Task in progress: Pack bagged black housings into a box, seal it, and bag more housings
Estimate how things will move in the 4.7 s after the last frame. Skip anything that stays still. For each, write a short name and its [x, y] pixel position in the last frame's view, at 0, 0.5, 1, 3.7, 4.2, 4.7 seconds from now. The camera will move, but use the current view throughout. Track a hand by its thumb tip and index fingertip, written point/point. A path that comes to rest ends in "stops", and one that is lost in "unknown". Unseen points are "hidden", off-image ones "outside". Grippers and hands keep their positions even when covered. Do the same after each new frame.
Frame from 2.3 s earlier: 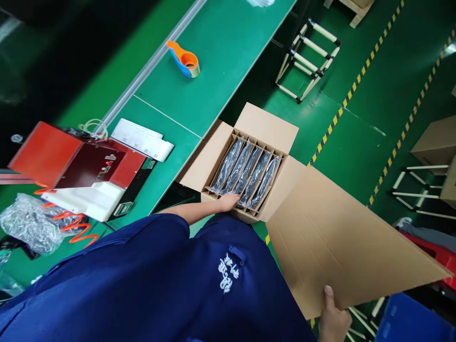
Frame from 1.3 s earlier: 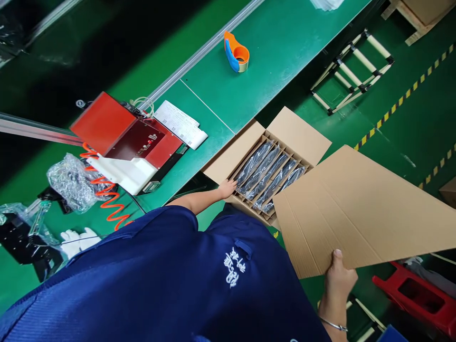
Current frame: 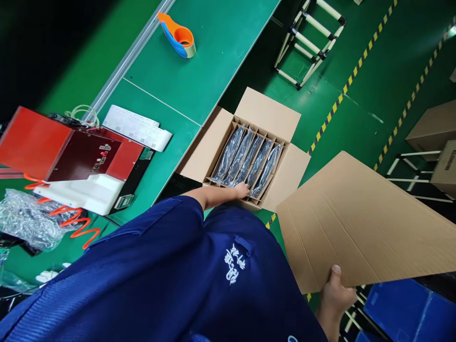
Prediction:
flat cardboard sheet: [353, 224] [329, 217] [317, 206] hidden hidden [319, 214]
left hand: [247, 199]/[248, 195] [253, 204]/[255, 200] [216, 196]/[223, 192] [220, 186]/[226, 185] [241, 196]/[241, 193] unknown
right hand: [333, 264]/[335, 269] [317, 258]/[317, 260] [307, 247]/[310, 249] unknown

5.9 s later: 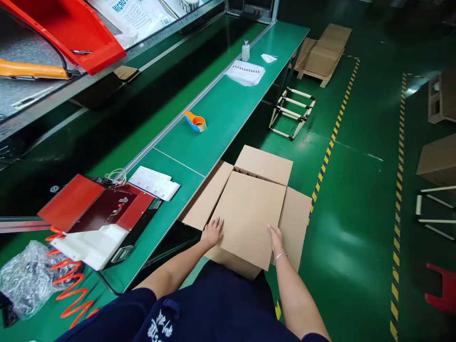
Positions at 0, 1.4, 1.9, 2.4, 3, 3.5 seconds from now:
flat cardboard sheet: [247, 218] [245, 213] [261, 220] [266, 222] [259, 203] [261, 200]
cardboard packing box: [249, 219] [250, 223] [287, 257] [305, 278] [273, 231] [278, 206]
left hand: [221, 234]/[224, 220] [197, 229]/[196, 225] [231, 253]/[231, 257] [241, 268]/[243, 268] [257, 265]/[256, 247] [252, 258]/[246, 243]
right hand: [268, 224]/[269, 225] [289, 267]/[284, 270] [317, 251]/[313, 256] [326, 261]/[313, 269] [290, 217]/[288, 217] [285, 158]/[276, 168]

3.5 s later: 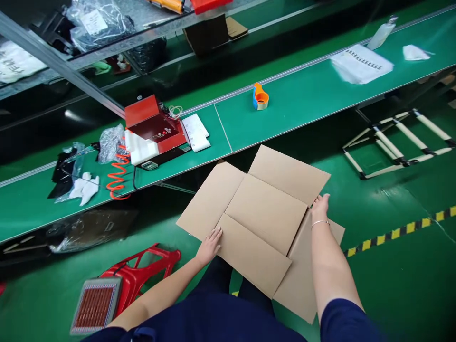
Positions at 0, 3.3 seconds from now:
cardboard packing box: [260, 228] [252, 237]
left hand: [216, 248]/[222, 232] [249, 266]/[245, 272]
right hand: [324, 192]/[307, 194] [266, 212]/[273, 200]

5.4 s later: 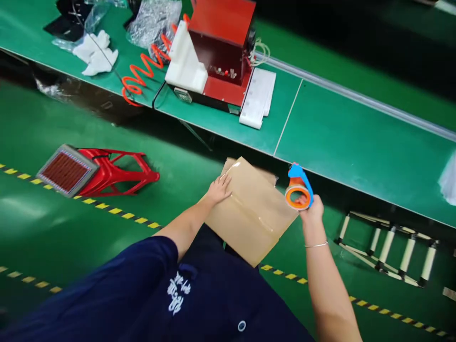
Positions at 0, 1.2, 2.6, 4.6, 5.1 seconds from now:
cardboard packing box: [249, 211] [249, 207] [247, 209] [234, 199] [243, 206]
orange and blue tape dispenser: [299, 188] [253, 192] [261, 198] [231, 198] [235, 202]
packing tape roll: [297, 197] hidden [258, 208] hidden hidden
left hand: [231, 192]/[231, 178] [230, 193]/[231, 179] [230, 194]/[232, 182] [213, 176]/[215, 178] [220, 182]/[222, 176]
right hand: [312, 187]/[306, 196] [259, 199]/[263, 189] [255, 211]/[270, 197] [231, 208]/[237, 197] [240, 216]/[242, 203]

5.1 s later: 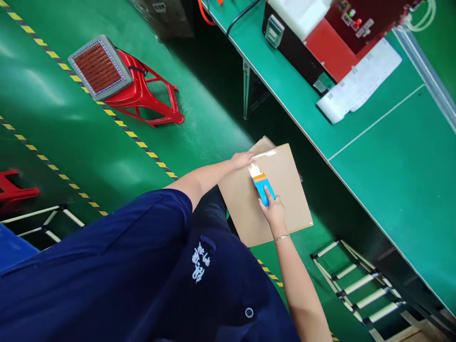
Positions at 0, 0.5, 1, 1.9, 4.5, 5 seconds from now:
cardboard packing box: [266, 195] [268, 203] [269, 201] [269, 216] hidden hidden
orange and blue tape dispenser: [263, 188] [285, 246] [288, 265] [326, 300] hidden outside
packing tape roll: hidden hidden hidden [318, 306] outside hidden
left hand: [255, 160]/[257, 155] [275, 199]/[279, 188] [283, 225]/[289, 214] [288, 266]/[290, 263] outside outside
right hand: [262, 204]/[268, 192] [281, 257]/[285, 244] [288, 282]/[288, 267] [341, 324]/[324, 294] unknown

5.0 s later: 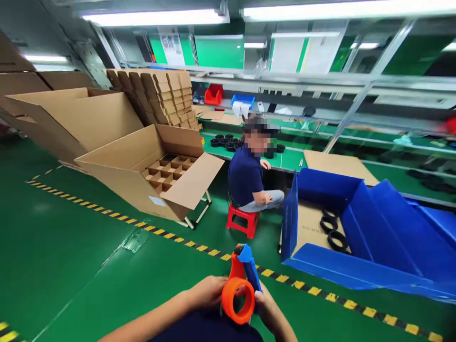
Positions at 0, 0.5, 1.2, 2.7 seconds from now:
orange and blue tape dispenser: [241, 285] [249, 230] [239, 203] [264, 178]
left hand: [234, 294]/[238, 294] [241, 240]/[242, 245] [238, 209]/[242, 207] [262, 181]/[265, 180]
right hand: [257, 292]/[242, 281] [259, 230]/[249, 232] [245, 201]/[242, 207] unknown

